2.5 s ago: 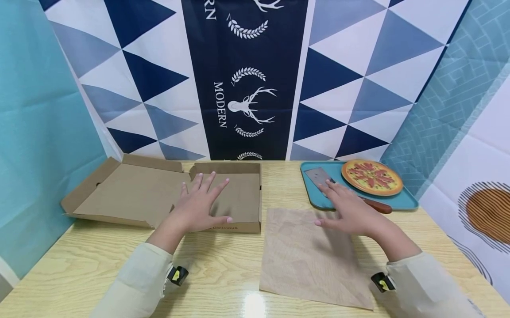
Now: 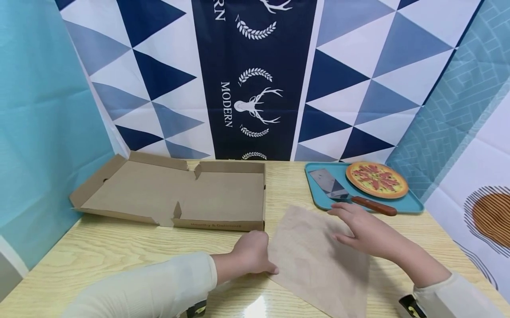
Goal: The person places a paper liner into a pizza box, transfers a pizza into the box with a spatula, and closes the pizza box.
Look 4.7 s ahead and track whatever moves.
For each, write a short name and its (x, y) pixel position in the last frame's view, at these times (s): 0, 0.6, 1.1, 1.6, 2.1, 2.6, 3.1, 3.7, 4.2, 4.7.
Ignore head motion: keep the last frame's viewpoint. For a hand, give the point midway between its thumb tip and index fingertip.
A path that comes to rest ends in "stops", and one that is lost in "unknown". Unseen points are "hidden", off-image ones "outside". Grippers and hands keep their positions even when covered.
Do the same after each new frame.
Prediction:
brown paper liner: (320, 258) (320, 259) (321, 256) (310, 236) (297, 219) (287, 200) (278, 180) (276, 169) (279, 164) (271, 172)
left hand: (279, 264) (276, 259) (277, 252) (268, 233) (256, 224) (246, 209) (241, 199) (243, 193) (249, 189) (240, 169)
right hand: (338, 225) (339, 225) (338, 223) (342, 218) (343, 210) (342, 192) (340, 176) (326, 171) (323, 172) (315, 176)

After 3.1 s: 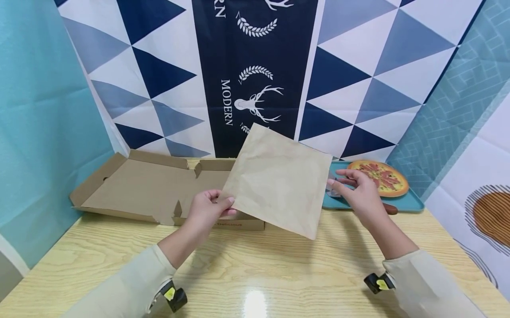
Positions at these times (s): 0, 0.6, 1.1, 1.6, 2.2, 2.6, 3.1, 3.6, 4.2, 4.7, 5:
brown paper liner: (279, 179) (277, 168) (280, 163) (272, 171) (258, 170) (242, 165) (220, 165) (214, 168) (218, 177) (225, 178) (228, 182)
left hand: (242, 198) (243, 192) (250, 188) (240, 168) (230, 168) (213, 165) (194, 166) (188, 166) (199, 168) (209, 167) (213, 171)
right hand: (341, 175) (327, 170) (324, 171) (316, 175) (308, 177) (302, 177) (285, 186) (273, 186) stops

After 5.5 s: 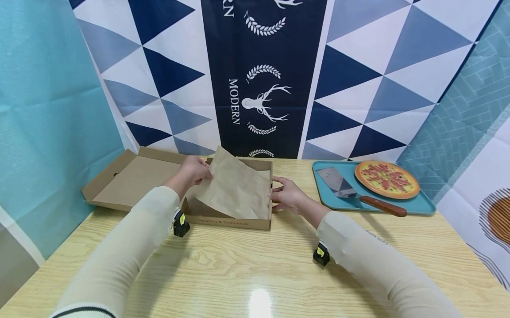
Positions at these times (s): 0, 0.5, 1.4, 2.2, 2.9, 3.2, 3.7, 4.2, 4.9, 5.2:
left hand: (218, 174) (212, 182) (223, 185) (234, 190) (247, 185) (248, 183) (251, 185) (262, 189) (285, 198) (286, 199)
right hand: (279, 186) (279, 186) (279, 186) (279, 186) (280, 187) (286, 187) (302, 182) (323, 183) (361, 188) (372, 197)

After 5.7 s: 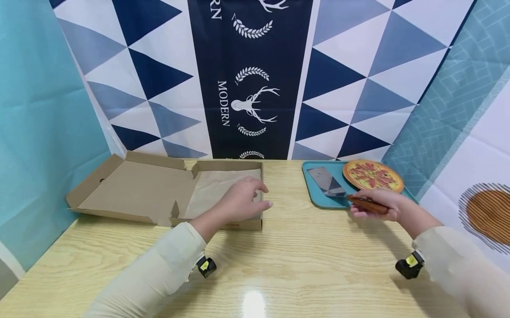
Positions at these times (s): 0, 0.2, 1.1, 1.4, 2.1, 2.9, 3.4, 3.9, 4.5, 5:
metal spatula with wooden handle: (347, 196) (343, 197) (343, 195) (350, 194) (362, 195) (398, 211) (422, 218) (430, 221) (420, 215) (410, 210)
left hand: (278, 198) (282, 201) (309, 204) (317, 200) (323, 192) (321, 194) (320, 191) stops
right hand: (360, 198) (353, 204) (353, 205) (358, 205) (371, 204) (416, 219) (443, 227) (453, 229) (439, 223) (427, 217)

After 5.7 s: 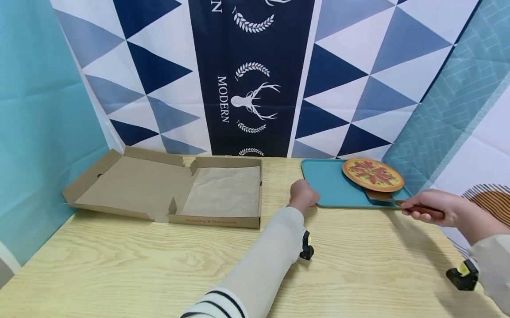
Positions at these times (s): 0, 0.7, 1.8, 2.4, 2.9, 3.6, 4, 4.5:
metal spatula with wooden handle: (395, 202) (387, 200) (386, 200) (382, 201) (382, 196) (376, 196) (376, 197) (369, 199)
round pizza: (373, 175) (373, 175) (370, 176) (364, 176) (363, 171) (353, 169) (350, 169) (342, 170)
right hand: (410, 208) (396, 206) (393, 206) (390, 206) (391, 201) (392, 200) (392, 202) (386, 204)

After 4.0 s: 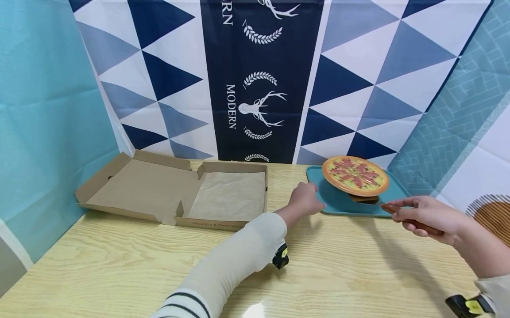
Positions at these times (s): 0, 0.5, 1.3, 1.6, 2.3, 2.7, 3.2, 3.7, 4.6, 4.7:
metal spatula with wooden handle: (381, 204) (374, 206) (357, 205) (351, 205) (337, 206) (326, 206) (312, 203) (306, 204) (284, 204) (282, 204)
round pizza: (355, 176) (347, 177) (328, 176) (322, 177) (307, 179) (296, 180) (281, 177) (273, 180) (252, 181) (250, 181)
left hand: (329, 198) (330, 202) (307, 207) (295, 207) (271, 203) (257, 203) (238, 203) (216, 204) (193, 205) (193, 206)
right hand: (397, 210) (391, 212) (373, 212) (369, 212) (354, 213) (344, 212) (330, 210) (323, 210) (300, 210) (297, 209)

